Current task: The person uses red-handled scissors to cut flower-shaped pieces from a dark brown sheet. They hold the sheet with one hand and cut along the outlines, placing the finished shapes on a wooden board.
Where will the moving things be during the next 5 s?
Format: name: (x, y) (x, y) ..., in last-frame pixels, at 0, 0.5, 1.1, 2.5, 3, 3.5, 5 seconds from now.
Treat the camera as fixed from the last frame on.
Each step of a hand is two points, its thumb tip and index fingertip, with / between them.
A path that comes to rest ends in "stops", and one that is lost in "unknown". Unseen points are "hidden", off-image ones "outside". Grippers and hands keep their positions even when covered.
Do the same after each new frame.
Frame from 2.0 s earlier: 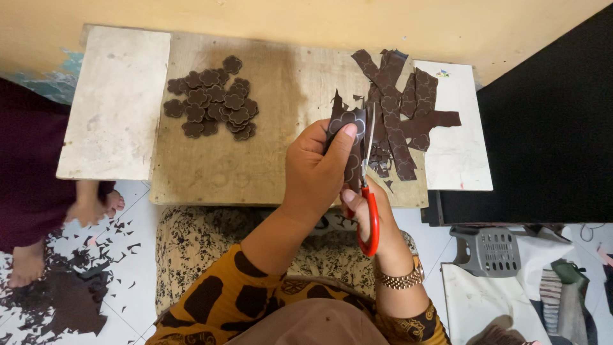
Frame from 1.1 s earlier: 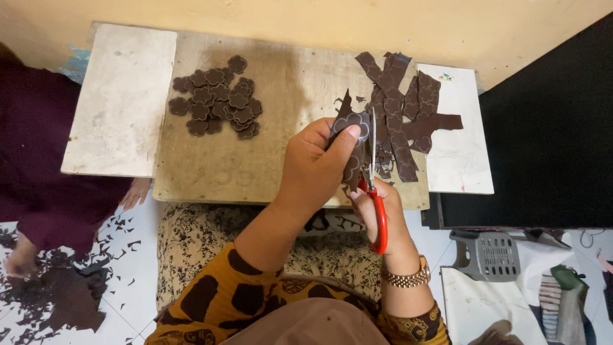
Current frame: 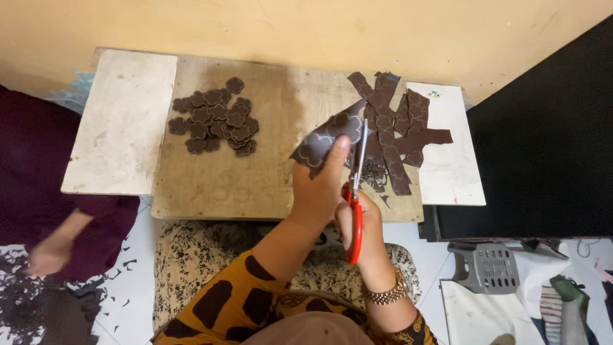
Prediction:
red-handled scissors: (353, 192) (360, 194) (356, 196) (353, 199) (353, 201) (361, 202) (369, 204)
brown sheet piece with flower outlines: (331, 137) (336, 145) (334, 147) (318, 143) (320, 145) (329, 154) (357, 162)
left hand: (349, 145)/(351, 140) (351, 149)/(352, 149) (347, 152)/(349, 153) (332, 153)/(335, 146) (334, 156)/(336, 154) (312, 134)/(316, 135) (358, 162)/(359, 170)
right hand: (341, 203)/(337, 209) (345, 199)/(335, 204) (345, 202)/(336, 207) (338, 210)/(343, 220) (342, 213)/(344, 222) (348, 217)/(356, 223) (352, 214)/(350, 218)

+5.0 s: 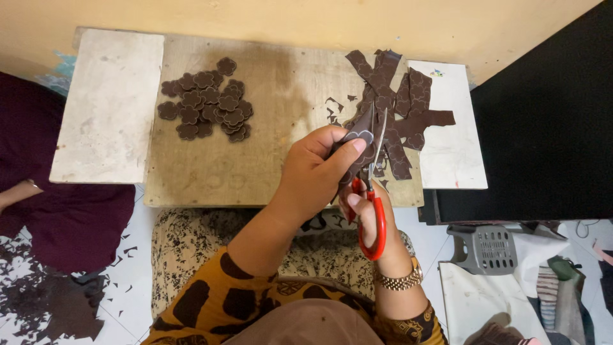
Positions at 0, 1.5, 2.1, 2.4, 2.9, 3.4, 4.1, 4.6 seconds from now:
red-handled scissors: (369, 188) (365, 187) (379, 177) (358, 181) (350, 184) (341, 190) (354, 184) (353, 179)
brown sheet piece with flower outlines: (356, 144) (340, 145) (368, 141) (331, 126) (316, 137) (308, 137) (319, 138) (319, 134)
left hand: (357, 144)/(359, 152) (343, 142)/(343, 147) (372, 185)/(367, 118) (330, 134)/(331, 108) (339, 132)/(331, 113) (329, 128)/(316, 110) (346, 134)/(334, 120) (346, 127)/(332, 114)
right hand: (351, 198)/(349, 202) (351, 199)/(355, 206) (369, 178)/(354, 195) (343, 187)/(343, 196) (335, 194)/(336, 202) (330, 198)/(323, 203) (340, 195)/(331, 192) (340, 188)/(335, 194)

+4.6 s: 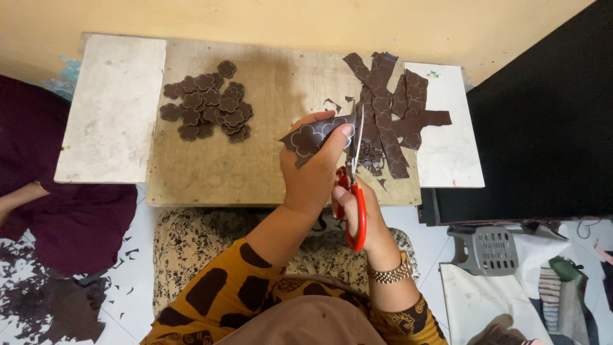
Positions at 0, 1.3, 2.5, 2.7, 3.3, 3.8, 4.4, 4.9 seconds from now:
red-handled scissors: (351, 180) (347, 82) (370, 157) (372, 158) (374, 161) (373, 164) stops
brown sheet piece with flower outlines: (318, 136) (279, 46) (332, 91) (335, 92) (336, 92) (337, 81) (349, 78) (351, 79)
left hand: (344, 129)/(331, 117) (302, 49)/(307, 49) (358, 107)/(358, 104) (361, 107)/(363, 103) (362, 111)/(363, 115) (357, 108)/(353, 96) stops
right hand: (340, 189)/(335, 195) (329, 103)/(361, 85) (360, 160)/(347, 166) (365, 160)/(354, 175) (370, 162)/(357, 182) (365, 168)/(359, 185) (366, 174)/(360, 189) (365, 174)/(360, 190)

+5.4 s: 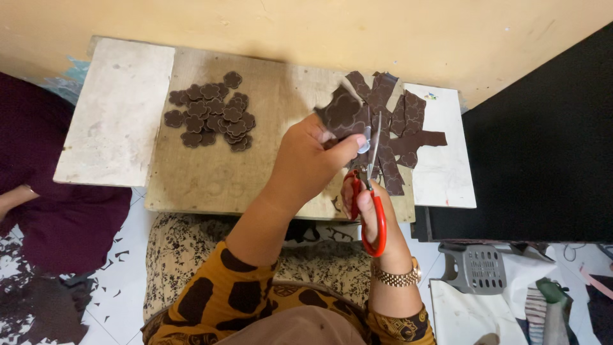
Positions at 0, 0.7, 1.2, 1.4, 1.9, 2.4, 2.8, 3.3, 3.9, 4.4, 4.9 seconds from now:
red-handled scissors: (369, 186) (376, 183) (370, 184) (367, 185) (360, 186) (357, 187) (356, 190) (361, 192) (362, 196) (356, 197) (357, 199)
brown sheet piece with flower outlines: (347, 117) (347, 130) (338, 125) (332, 118) (330, 109) (343, 106) (348, 109) (353, 112) (357, 119) (354, 126) (359, 133)
left hand: (359, 141)/(359, 131) (369, 140)/(366, 135) (358, 137)/(358, 130) (350, 136)/(352, 127) (343, 129)/(346, 122) (343, 134)/(347, 120) (349, 141)/(349, 123) (350, 145)/(354, 124) (345, 146)/(341, 107) (337, 146)/(330, 132) (341, 153)/(332, 146)
right hand: (366, 194)/(350, 204) (373, 182)/(354, 199) (364, 184)/(352, 204) (358, 185)/(351, 204) (349, 188)/(348, 207) (350, 191)/(339, 205) (351, 195)/(338, 204) (358, 196)/(345, 210) (355, 200)/(353, 216) (347, 203)/(355, 219) (354, 206)/(351, 222)

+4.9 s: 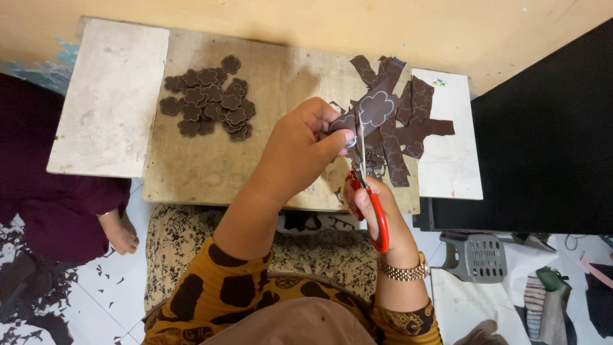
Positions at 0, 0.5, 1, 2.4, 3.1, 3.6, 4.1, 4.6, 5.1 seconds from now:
left hand: (347, 135)/(338, 128) (350, 135)/(340, 128) (361, 149)/(360, 148) (352, 140)/(355, 140) (351, 137)/(353, 144) (348, 139)/(348, 144) (357, 139)/(353, 149) (356, 138)/(349, 149) (348, 133)/(349, 138)

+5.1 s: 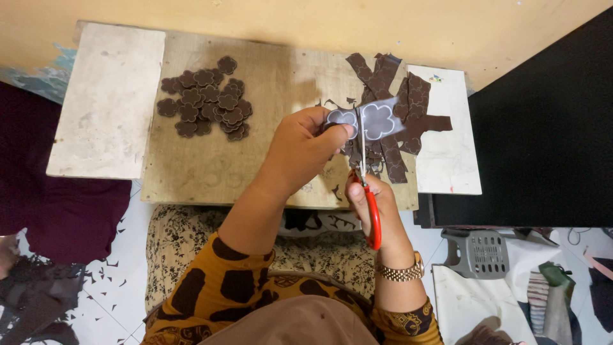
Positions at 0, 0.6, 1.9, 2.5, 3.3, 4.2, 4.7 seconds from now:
brown sheet piece with flower outlines: (364, 121) (371, 129) (355, 140) (358, 140) (371, 127) (334, 134) (334, 135)
left hand: (347, 129)/(348, 134) (355, 136)/(354, 140) (347, 143)/(341, 148) (350, 136)/(346, 140) (355, 132)/(355, 136) (338, 134)/(339, 137) (338, 137)/(339, 138)

